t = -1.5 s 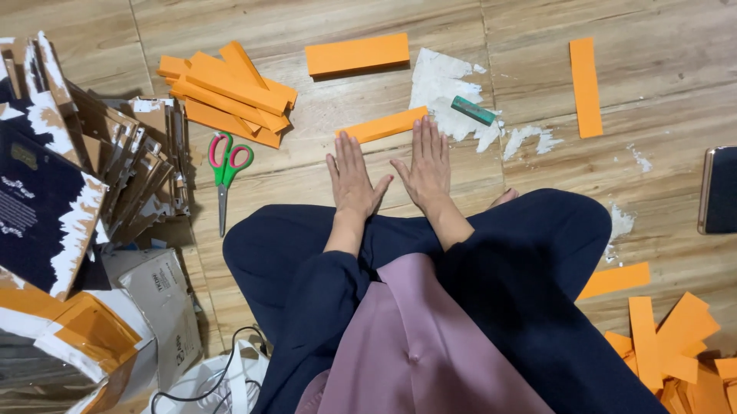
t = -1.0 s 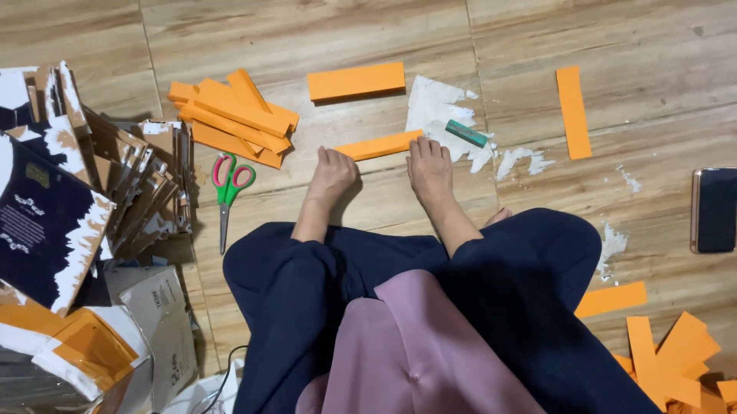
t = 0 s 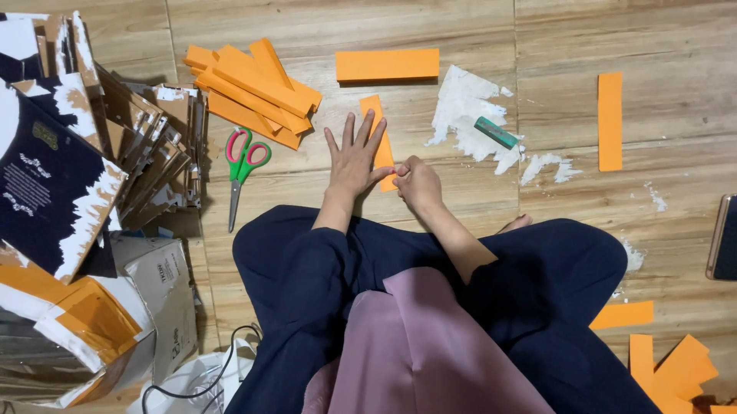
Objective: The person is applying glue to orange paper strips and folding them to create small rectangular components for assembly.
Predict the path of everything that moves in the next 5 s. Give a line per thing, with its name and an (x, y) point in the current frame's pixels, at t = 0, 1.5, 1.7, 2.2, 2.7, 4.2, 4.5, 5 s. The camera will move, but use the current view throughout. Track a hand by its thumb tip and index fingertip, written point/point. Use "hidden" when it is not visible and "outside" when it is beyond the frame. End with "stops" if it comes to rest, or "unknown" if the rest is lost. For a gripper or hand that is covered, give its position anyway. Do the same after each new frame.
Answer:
orange paper strip: (379, 141) (375, 154) (378, 160) (387, 181) (389, 192) (397, 202) (396, 209) (388, 194)
left hand: (396, 171)/(385, 123) (380, 173)/(375, 169) (382, 179)/(378, 175) (383, 183)/(381, 178) (381, 177)/(379, 179) (396, 164)/(392, 163) (397, 170)/(391, 168) (324, 193)/(310, 172)
right hand: (396, 181)/(400, 176) (388, 202)/(389, 197) (390, 204)/(393, 202) (398, 192)/(399, 189) (393, 193)/(394, 189) (401, 180)/(403, 177) (397, 184)/(400, 178) (439, 196)/(440, 174)

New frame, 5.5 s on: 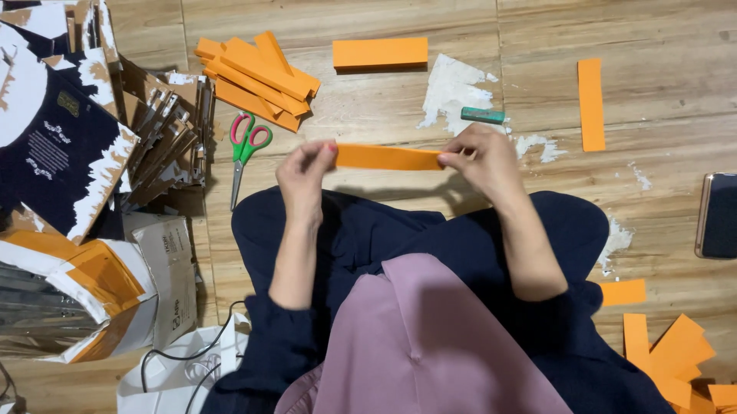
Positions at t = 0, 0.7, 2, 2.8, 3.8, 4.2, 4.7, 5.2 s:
orange paper strip: (388, 158) (377, 128) (381, 130) (369, 141) (327, 113) (275, 62) stops
small green lighter: (483, 115) (483, 115) (396, 163) (447, 141) (428, 164) (465, 145) (511, 121) (511, 121)
left hand: (334, 145)/(329, 144) (392, 153)/(378, 103) (385, 170)/(370, 103) (351, 137)/(326, 136) (301, 92)/(292, 95) (339, 68)/(334, 45) (367, 65)/(368, 49) (367, 65)/(368, 54)
right hand: (438, 161)/(441, 156) (442, 124)/(452, 105) (399, 162)/(398, 159) (401, 161)/(405, 152) (435, 170)/(428, 150) (479, 118)/(490, 98) (449, 118)/(456, 111) (446, 116)/(452, 110)

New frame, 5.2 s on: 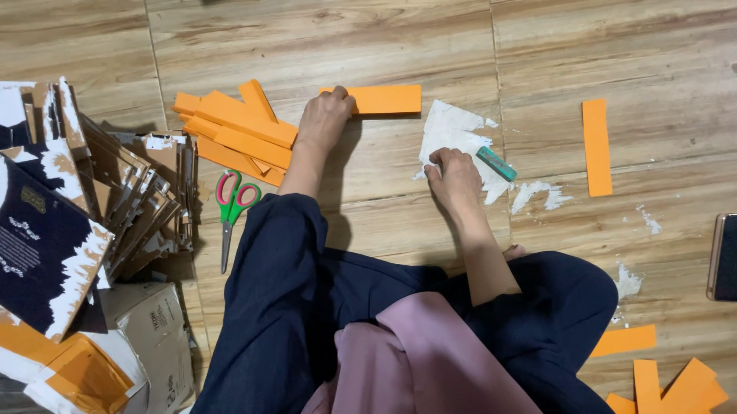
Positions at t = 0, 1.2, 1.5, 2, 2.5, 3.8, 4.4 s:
orange paper strip: (373, 99) (373, 101) (373, 99) (391, 176) (389, 174) (397, 184) (395, 185)
left hand: (344, 115)/(343, 105) (341, 109)/(343, 105) (343, 108)/(347, 106) (371, 191)/(352, 167) (354, 187)/(349, 183) (362, 197)/(365, 200) (367, 201)/(365, 204)
right hand: (428, 169)/(434, 162) (428, 169)/(431, 160) (428, 168)/(431, 161) (437, 171)/(437, 166) (428, 177)/(430, 172) (392, 186)/(404, 190) (392, 194)/(396, 195)

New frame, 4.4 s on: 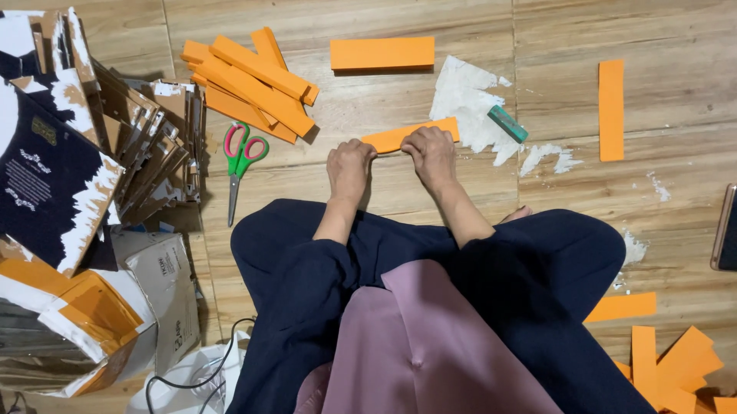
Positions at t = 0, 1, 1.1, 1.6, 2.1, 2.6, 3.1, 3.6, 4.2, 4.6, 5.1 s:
orange paper strip: (404, 137) (401, 131) (402, 131) (401, 132) (399, 132) (401, 131) (405, 129) (400, 129) (390, 133) stops
small green lighter: (508, 124) (508, 124) (508, 124) (508, 124) (508, 124) (508, 124) (508, 124) (508, 124) (508, 124) (495, 114) (400, 165)
left hand: (375, 153)/(373, 156) (427, 181)/(413, 134) (427, 184)/(418, 138) (425, 177)/(418, 136) (425, 177)/(418, 135) (415, 171)/(414, 134) (413, 179)/(388, 136) (365, 140)/(363, 136) (408, 149)/(405, 112) (407, 148)/(393, 109) (398, 176)/(380, 103)
right hand: (401, 146)/(405, 148) (404, 136)/(406, 137) (418, 141)/(417, 137) (438, 133)/(440, 131) (439, 133)/(443, 130) (402, 158)/(409, 127) (406, 167)/(434, 127) (427, 141)/(441, 124) (403, 172)/(409, 165) (495, 122)/(497, 112) (402, 166)/(400, 160)

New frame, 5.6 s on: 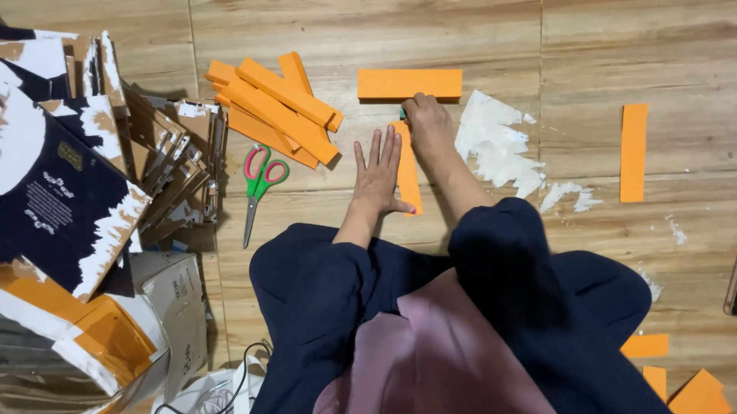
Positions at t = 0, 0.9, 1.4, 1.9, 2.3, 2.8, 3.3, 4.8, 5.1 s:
orange paper strip: (407, 169) (409, 170) (411, 170) (409, 168) (405, 165) (431, 188) (419, 202) (431, 184) (380, 149)
small green lighter: (404, 113) (428, 220) (426, 194) (416, 112) (465, 127) stops
right hand: (405, 117)/(406, 110) (433, 225)/(428, 219) (426, 196)/(430, 193) (417, 120)/(418, 109) (421, 192)/(433, 182) (464, 188)/(467, 179) (429, 199)/(434, 195) (493, 182)/(484, 168) (493, 180)/(489, 164)

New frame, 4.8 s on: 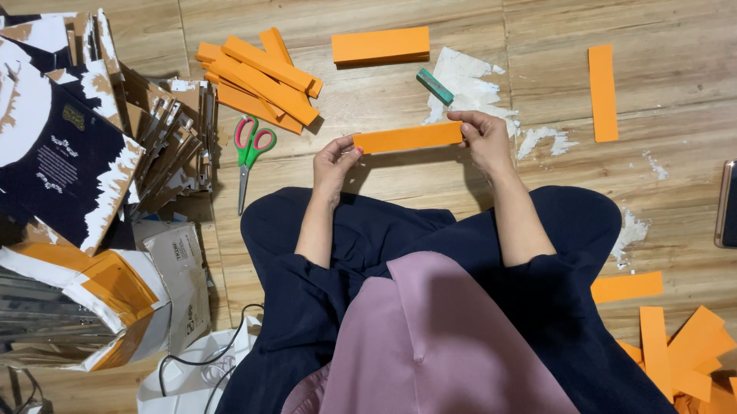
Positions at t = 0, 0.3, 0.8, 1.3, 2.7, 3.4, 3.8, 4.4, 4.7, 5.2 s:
orange paper strip: (408, 138) (355, 103) (259, 57) stops
orange paper strip: hidden hidden (378, 32) (372, 50) (375, 122) (390, 121) (388, 120) (385, 119) (389, 115) (389, 122)
left hand: (360, 150)/(356, 137) (317, 130)/(309, 120) (308, 122)/(305, 110) (316, 125)/(315, 116) (355, 130)/(354, 129) (356, 136)/(355, 140) (358, 135)/(355, 138) (354, 134)/(348, 131) (411, 164)/(401, 113) (415, 168)/(408, 126)
right hand: (463, 127)/(453, 114) (463, 126)/(459, 112) (400, 64)/(398, 45) (398, 67)/(395, 39) (396, 121)/(397, 114) (391, 129)/(393, 132) (391, 129)/(395, 129) (393, 128)/(394, 125) (398, 119)/(398, 122) (434, 124)/(434, 122)

